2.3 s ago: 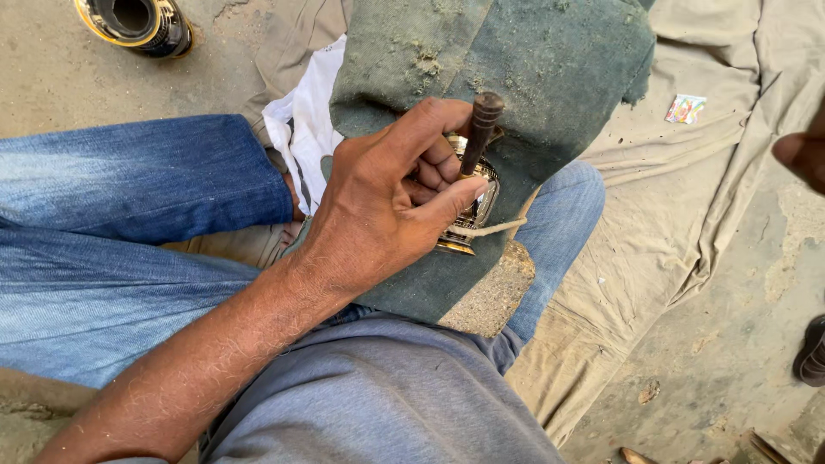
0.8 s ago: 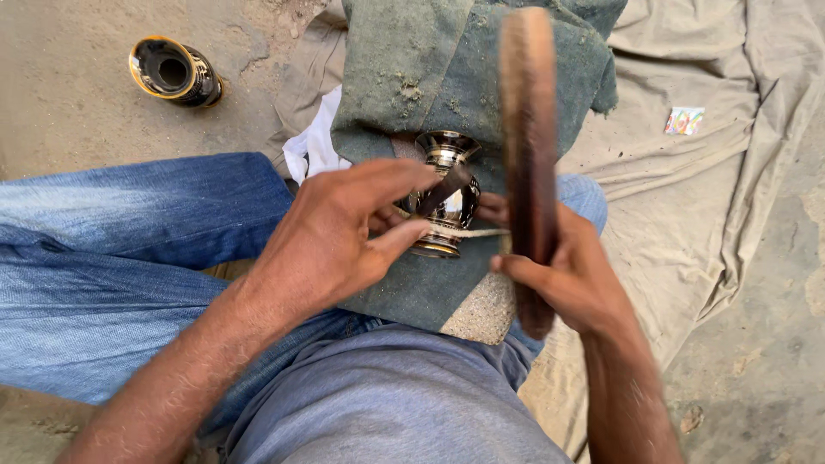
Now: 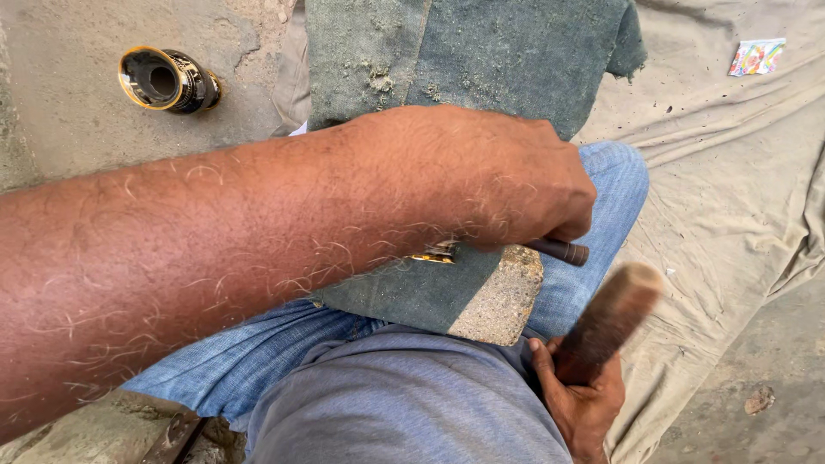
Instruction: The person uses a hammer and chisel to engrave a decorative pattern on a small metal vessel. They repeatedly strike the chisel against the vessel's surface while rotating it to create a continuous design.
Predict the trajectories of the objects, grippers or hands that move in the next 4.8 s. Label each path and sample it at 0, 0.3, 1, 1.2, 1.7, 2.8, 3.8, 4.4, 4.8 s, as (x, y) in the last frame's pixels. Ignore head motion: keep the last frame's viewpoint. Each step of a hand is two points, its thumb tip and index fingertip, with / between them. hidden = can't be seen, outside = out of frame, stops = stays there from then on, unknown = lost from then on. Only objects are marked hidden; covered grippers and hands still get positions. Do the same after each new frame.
dark metal chisel: (548, 246) (546, 258) (533, 188) (525, 170) (446, 148) (539, 193) (545, 230) (537, 181) (513, 146)
wooden mallet stick: (606, 325) (599, 320) (720, 282) (720, 199) (700, 75) (719, 201) (600, 306) (715, 238) (662, 172)
left hand: (531, 235)/(539, 239) (524, 234)/(545, 243) (495, 186)/(545, 167) (484, 202)/(527, 154) (457, 193)/(437, 141) (493, 199)/(522, 178) (493, 217)/(552, 222) (500, 190)/(553, 162) (485, 184)/(503, 135)
right hand: (536, 347)/(562, 344) (543, 341)/(570, 335) (633, 283)/(669, 263) (652, 278)/(689, 261) (696, 199)/(728, 151) (615, 291)/(646, 247) (542, 343)/(566, 337) (592, 299)/(623, 272) (674, 258)/(699, 209)

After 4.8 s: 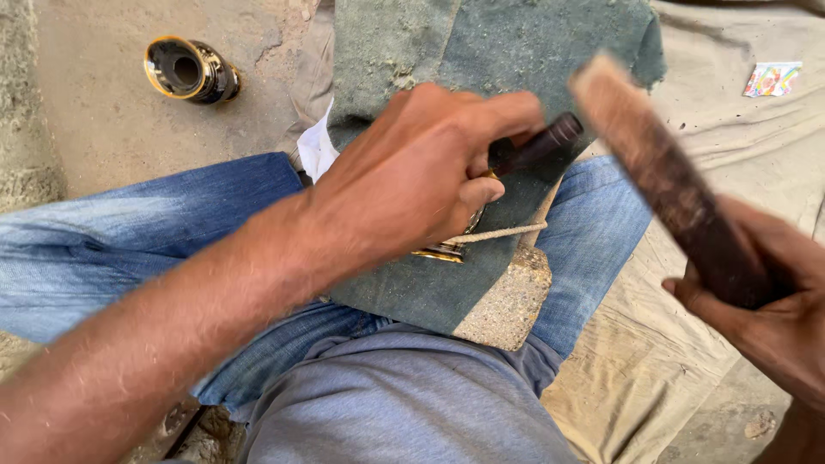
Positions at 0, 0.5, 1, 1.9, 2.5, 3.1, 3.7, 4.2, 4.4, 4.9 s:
dark metal chisel: (532, 150) (476, 129) (523, 135) (561, 214) (567, 176) (560, 215) (557, 154) (484, 98) (465, 106) (490, 112)
wooden mallet stick: (677, 187) (734, 85) (651, 123) (627, 260) (714, 313) (656, 305) (739, 236) (814, 120) (800, 59) (621, 69)
left hand: (501, 186)/(523, 138) (485, 183)/(468, 126) (504, 187)/(515, 125) (529, 201)/(575, 197) (510, 191)/(564, 164) (500, 193)/(553, 207) (510, 186)/(547, 139) (483, 158)/(475, 109) (484, 158)/(456, 109) (494, 161)/(480, 114)
right hand: (685, 275)/(712, 227) (720, 193)/(741, 161) (690, 202)/(699, 147) (591, 326)/(630, 283) (584, 340)/(620, 318) (550, 332)/(567, 330) (633, 273)/(663, 244) (702, 181)/(744, 143) (718, 149)/(763, 88) (682, 118)/(707, 90)

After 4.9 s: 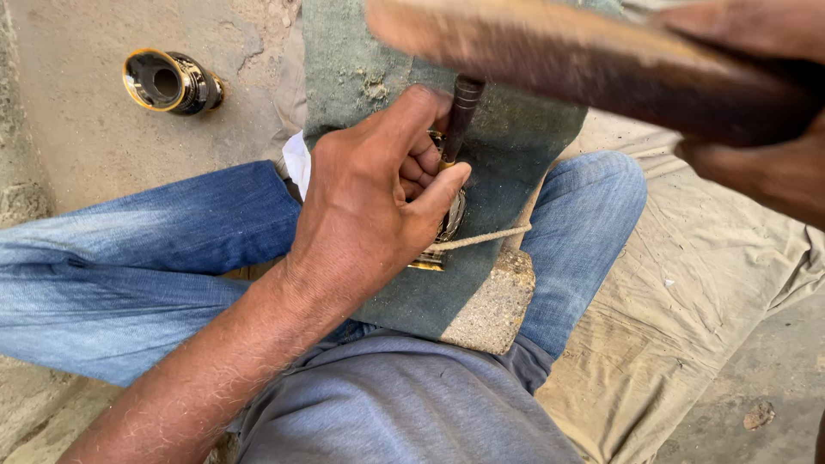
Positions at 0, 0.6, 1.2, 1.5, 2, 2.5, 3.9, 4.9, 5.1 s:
dark metal chisel: (459, 122) (513, 130) (535, 177) (532, 197) (444, 91) (457, 100) (480, 107) (382, 219) (382, 216)
wooden mallet stick: (599, 67) (665, 140) (730, 260) (680, 265) (706, 103) (630, 66) (667, 83) (538, 162) (521, 167)
small black and gold engraved vase: (443, 217) (443, 217) (443, 217) (443, 217) (443, 217) (443, 217) (443, 217) (401, 222) (399, 229)
left hand: (466, 171)/(448, 125) (487, 181)/(498, 132) (493, 212)/(524, 163) (497, 184)/(543, 175) (451, 153)/(436, 110) (458, 155)/(448, 97) (464, 163)/(469, 114) (375, 269)/(377, 204) (378, 266)/(378, 200)
right hand: (661, 115)/(685, 87) (665, 231)/(684, 183) (643, 268)/(697, 219) (571, 309)/(612, 281) (668, 219)/(717, 162) (674, 118)/(698, 56) (678, 177)/(712, 144) (477, 273)/(488, 198) (478, 275)/(486, 196)

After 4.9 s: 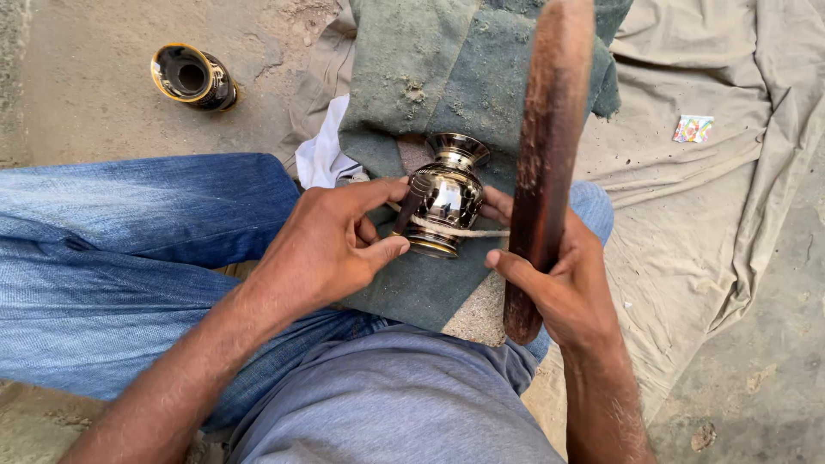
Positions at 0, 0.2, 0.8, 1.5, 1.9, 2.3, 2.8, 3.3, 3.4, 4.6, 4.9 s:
dark metal chisel: (410, 206) (410, 204) (525, 187) (525, 234) (521, 230) (514, 185) (445, 137) (432, 136) (445, 136) (514, 230) (500, 248)
wooden mallet stick: (548, 165) (535, 168) (697, 228) (638, 358) (630, 335) (713, 353) (739, 323) (772, 22) (639, 66) (637, 295) (701, 357)
small black and gold engraved vase: (446, 196) (448, 199) (403, 190) stops
left hand: (400, 251)/(406, 193) (403, 248)/(407, 190) (482, 211)/(530, 173) (473, 228)/(535, 230) (476, 208)/(511, 212) (475, 204)/(515, 170) (453, 183)/(447, 133) (451, 177)/(431, 134) (457, 180)/(441, 127) (471, 229)/(507, 218) (466, 230)/(518, 238)
right hand: (490, 259)/(502, 195) (493, 259)/(502, 192) (575, 301)/(630, 258) (541, 359)/(579, 347) (560, 357)/(586, 344) (621, 330)/(653, 316) (691, 281)/(706, 269) (729, 130)/(729, 122) (722, 127)/(723, 118) (616, 301)/(633, 302) (617, 300)/(643, 298)

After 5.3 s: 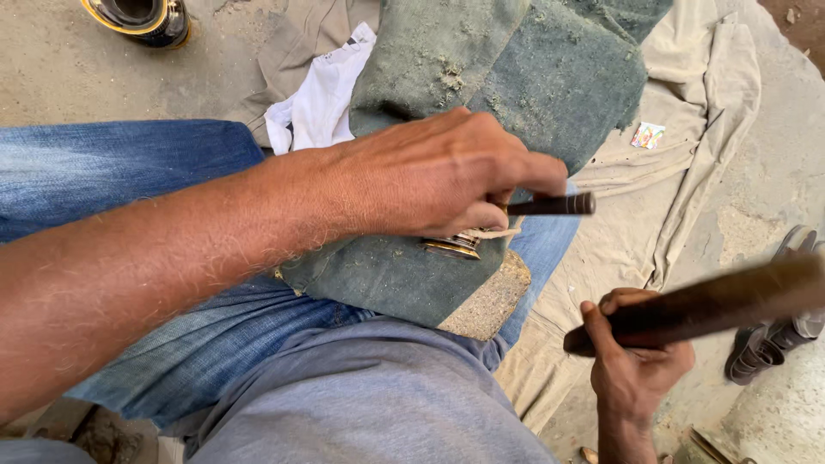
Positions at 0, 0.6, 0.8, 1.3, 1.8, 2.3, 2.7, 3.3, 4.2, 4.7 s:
dark metal chisel: (548, 206) (546, 236) (541, 257) (525, 228) (474, 84) (546, 120) (534, 110) (559, 145) (554, 143) (495, 115)
wooden mallet stick: (706, 307) (730, 330) (693, 336) (634, 271) (720, 298) (684, 231) (708, 200) (725, 231) (729, 197) (625, 91)
left hand: (522, 234)/(574, 191) (497, 245)/(556, 226) (492, 241)/(538, 243) (488, 252)/(533, 221) (474, 154)/(475, 98) (517, 174)/(538, 119) (511, 163)/(536, 105) (518, 182)/(564, 134) (517, 172)/(559, 128) (487, 168)/(489, 114)
right hand: (591, 306)/(614, 305) (616, 321)/(641, 313) (608, 302)/(628, 298) (628, 296)/(656, 298) (629, 285)/(665, 276) (583, 270)/(609, 255) (608, 245)/(633, 230) (632, 243)/(657, 233) (642, 221)/(675, 189) (678, 163)/(692, 166)

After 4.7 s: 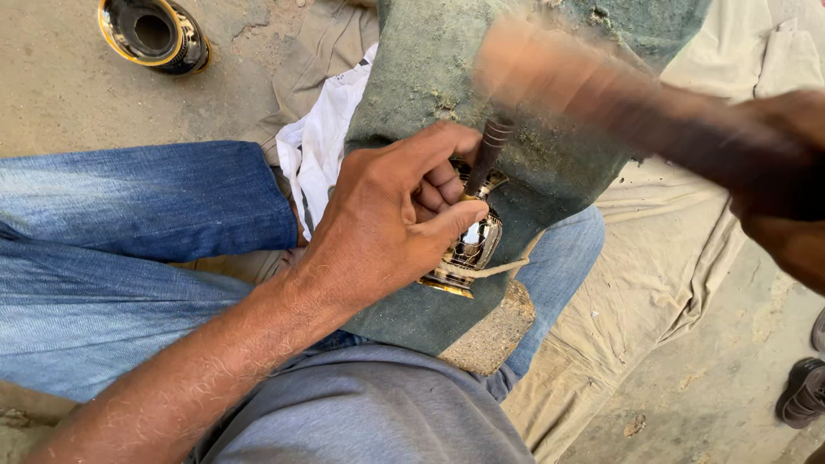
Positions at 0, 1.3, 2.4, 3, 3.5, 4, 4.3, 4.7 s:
dark metal chisel: (486, 159) (503, 161) (570, 246) (536, 146) (543, 158) (522, 141) (480, 134) (437, 146)
wooden mallet stick: (651, 113) (664, 74) (674, 319) (655, 277) (765, 223) (716, 101) (613, 86) outside
left hand: (477, 212)/(479, 157) (497, 212)/(501, 152) (522, 255)/(588, 229) (499, 201)/(539, 138) (501, 203)/(552, 142) (492, 194)/(525, 135) (476, 190)/(477, 136) (462, 193)/(435, 167)
right hand: (709, 192)/(726, 196) (704, 158)/(722, 153) (600, 321)/(627, 322) (576, 319)/(602, 296) (648, 286)/(680, 267) (701, 214)/(721, 167) (710, 136)/(704, 69) (678, 94)/(653, 26)

